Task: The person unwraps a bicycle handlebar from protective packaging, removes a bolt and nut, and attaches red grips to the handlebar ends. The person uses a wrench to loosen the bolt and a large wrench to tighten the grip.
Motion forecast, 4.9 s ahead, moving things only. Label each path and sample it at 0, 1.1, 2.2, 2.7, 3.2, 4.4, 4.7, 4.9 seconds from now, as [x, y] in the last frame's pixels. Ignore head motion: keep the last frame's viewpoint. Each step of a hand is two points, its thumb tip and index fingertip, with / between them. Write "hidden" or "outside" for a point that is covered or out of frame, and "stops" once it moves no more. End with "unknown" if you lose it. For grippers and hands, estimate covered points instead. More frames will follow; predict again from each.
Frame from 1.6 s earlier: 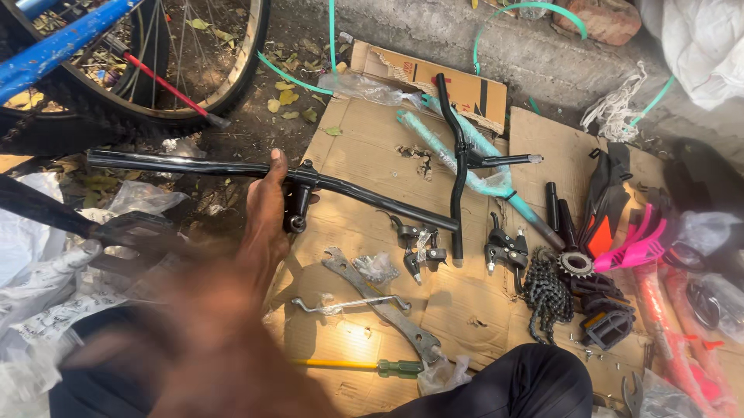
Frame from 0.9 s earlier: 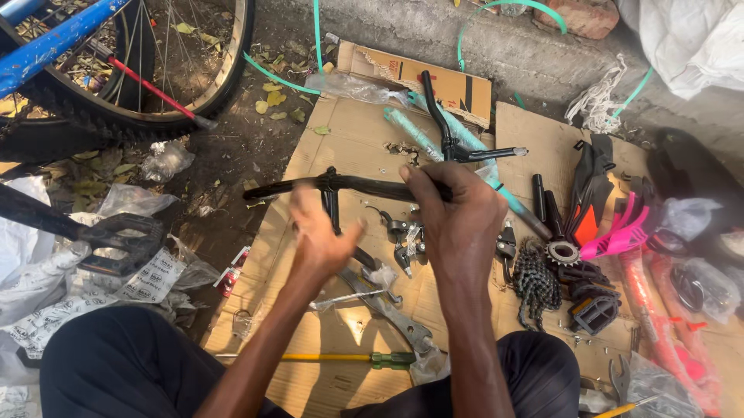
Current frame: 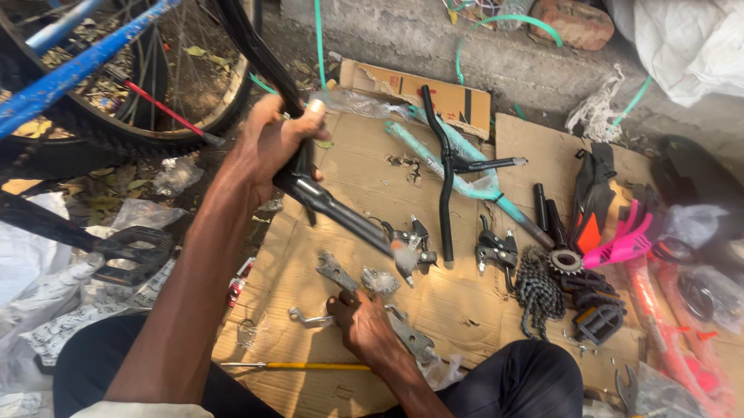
black handlebar with stem: [300, 130] [333, 164] [341, 161] [341, 172] [349, 181] [349, 161] [351, 180] [362, 179]
silver offset ring spanner: [346, 316] [336, 224] [412, 218] [344, 232] [377, 239] [411, 340] stops
left hand: [321, 109]/[311, 119] [349, 149]/[337, 172] [356, 154]/[342, 172] [355, 160]/[341, 186] [367, 173]/[351, 190] [366, 161]/[356, 158] [370, 185]/[365, 173] [379, 186]/[375, 173]
right hand: [339, 310]/[335, 308] [347, 188]/[334, 199] [398, 211]/[407, 209] [353, 203]/[340, 210] [362, 208]/[352, 211] [455, 274]/[491, 258] [438, 228]/[475, 183] [450, 200]/[466, 194]

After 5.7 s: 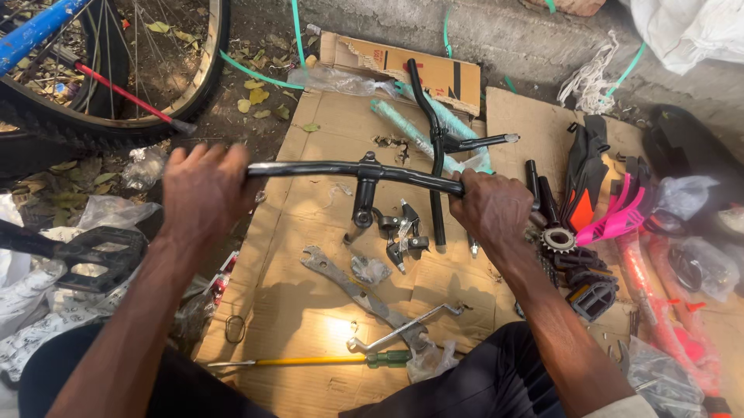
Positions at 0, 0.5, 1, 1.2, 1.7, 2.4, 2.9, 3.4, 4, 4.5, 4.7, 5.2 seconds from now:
black handlebar with stem: [367, 171] [367, 222] [376, 247] [373, 189] [352, 232] [354, 223] [354, 223] [349, 228] [360, 168] [347, 160] stops
silver offset ring spanner: [405, 327] [405, 327] [405, 327] [405, 327] [405, 327] [405, 346] [406, 367] stops
large flat steel wrench: [367, 301] [367, 301] [367, 301] [367, 301] [367, 301] [380, 305] [529, 228] [396, 211] [354, 333] stops
left hand: [280, 167]/[245, 171] [239, 232]/[236, 235] [250, 239]/[237, 249] [256, 176]/[240, 191] [252, 231]/[244, 240] [250, 218]/[235, 242] [252, 215]/[236, 239] [243, 228]/[231, 251] [249, 188]/[212, 200] [236, 164]/[211, 165] [217, 156]/[204, 170] [253, 166]/[229, 126]
right hand: [454, 182]/[472, 197] [460, 226]/[469, 238] [451, 275]/[471, 290] [457, 207]/[473, 228] [396, 286]/[401, 275] [382, 313]/[383, 307] [460, 257]/[491, 237] [380, 261]/[382, 264] [406, 301]/[420, 272] [443, 171]/[462, 166] [448, 158]/[461, 164] [468, 166]/[464, 168]

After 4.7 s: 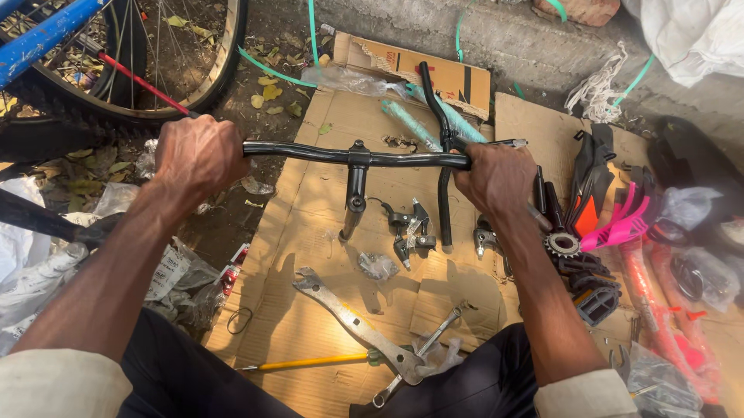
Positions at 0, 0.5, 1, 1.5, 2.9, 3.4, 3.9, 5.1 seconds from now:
black handlebar with stem: [358, 158] [359, 161] [354, 165] [363, 167] [349, 161] [330, 128] [328, 150] [335, 140]
silver offset ring spanner: [420, 354] [420, 354] [420, 354] [420, 354] [420, 354] [420, 354] [427, 352] [432, 118]
large flat steel wrench: [358, 327] [358, 327] [358, 327] [358, 327] [358, 327] [357, 322] [352, 317] [350, 285]
left hand: [230, 149]/[217, 163] [267, 160]/[246, 120] [366, 175]/[357, 164] [368, 178]/[364, 169] [360, 182]/[353, 142] [342, 131]/[334, 122] [344, 140]/[349, 140] [358, 127]/[341, 143]
right hand: [457, 160]/[469, 167] [476, 169]/[472, 170] [461, 157]/[465, 158] [470, 166]/[468, 163] [459, 160]/[466, 167] [371, 355]/[363, 348] [367, 371]/[363, 363] [370, 170]/[374, 160]

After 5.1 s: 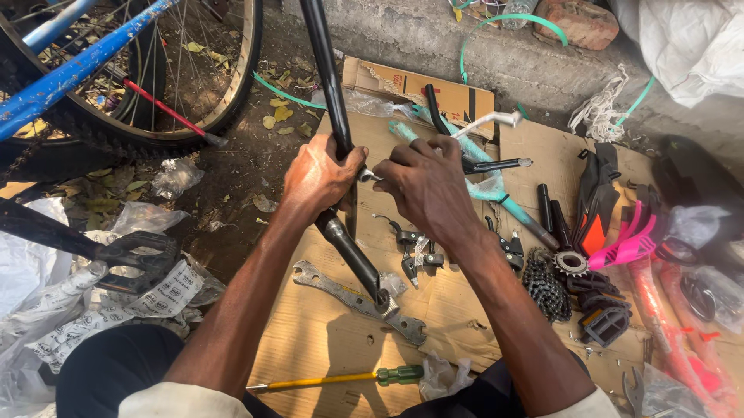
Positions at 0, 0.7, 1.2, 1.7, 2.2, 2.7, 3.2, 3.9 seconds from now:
black handlebar with stem: [345, 160] [352, 163] [368, 166] [362, 165] [335, 165] [333, 164] [348, 166] [291, 176]
silver offset ring spanner: [442, 143] [450, 146] [393, 228] [438, 138] [393, 216] [371, 265] [446, 148] [335, 245]
left hand: [367, 148]/[351, 163] [374, 151]/[355, 168] [382, 160]/[366, 169] [381, 158]/[364, 172] [356, 154]/[342, 165] [356, 154]/[337, 164] [375, 150]/[351, 179] [301, 156]/[284, 198]
right hand: [379, 189]/[383, 180] [398, 196]/[393, 190] [390, 191]/[377, 203] [406, 183]/[399, 181] [353, 182]/[367, 188] [339, 234]/[340, 227] [385, 173]/[392, 188] [327, 236]/[332, 246]

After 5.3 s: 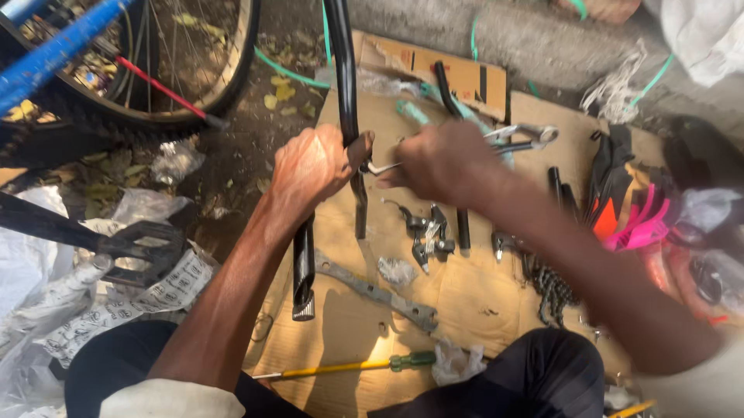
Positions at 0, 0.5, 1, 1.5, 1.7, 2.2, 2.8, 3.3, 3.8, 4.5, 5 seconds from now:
black handlebar with stem: [351, 153] [337, 147] [319, 159] [325, 144] [344, 146] [344, 149] [306, 155] [316, 156] [337, 146] [352, 149] [313, 155]
silver offset ring spanner: [456, 151] [422, 208] [307, 222] [343, 215] [376, 227] [436, 184] [392, 229] [328, 245] [377, 226] [454, 161] [422, 173]
left hand: [369, 137]/[338, 157] [354, 128]/[317, 165] [322, 164]/[310, 158] [345, 155]/[315, 150] [362, 138]/[333, 158] [363, 135]/[326, 154] [322, 139]/[296, 184] [327, 143]/[306, 176] [352, 128]/[321, 163] [365, 137]/[339, 155] [327, 134]/[299, 181]
right hand: [385, 182]/[416, 177] [432, 220]/[440, 218] [293, 189]/[287, 214] [323, 198]/[318, 189] [360, 205]/[364, 203] [363, 185]/[380, 184] [410, 245]/[411, 247] [314, 228]/[315, 259] [359, 211]/[356, 212] [383, 176]/[391, 176] [451, 171]/[462, 169]

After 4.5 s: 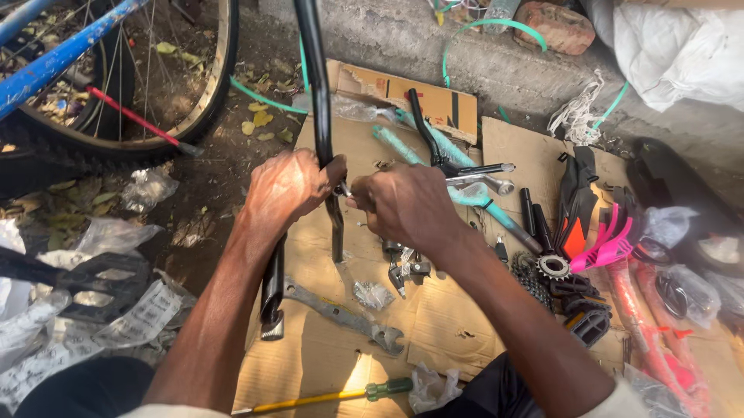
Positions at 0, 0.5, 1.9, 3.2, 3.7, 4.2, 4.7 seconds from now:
black handlebar with stem: [327, 174] [286, 181] [323, 173] [268, 189] [267, 194] [318, 170] [337, 173]
silver offset ring spanner: [425, 186] [395, 197] [409, 220] [350, 268] [303, 279] [312, 251] [411, 242]
left hand: [339, 163]/[315, 180] [301, 161]/[274, 207] [339, 159]/[310, 196] [284, 171]/[254, 223] [273, 195]/[266, 181] [334, 162]/[307, 186] [353, 159]/[327, 194]
right hand: [357, 201]/[365, 201] [423, 195]/[434, 194] [365, 211]/[366, 216] [352, 271]/[352, 288] [287, 269]/[290, 294] [285, 230]/[287, 254] [371, 225]/[377, 226]

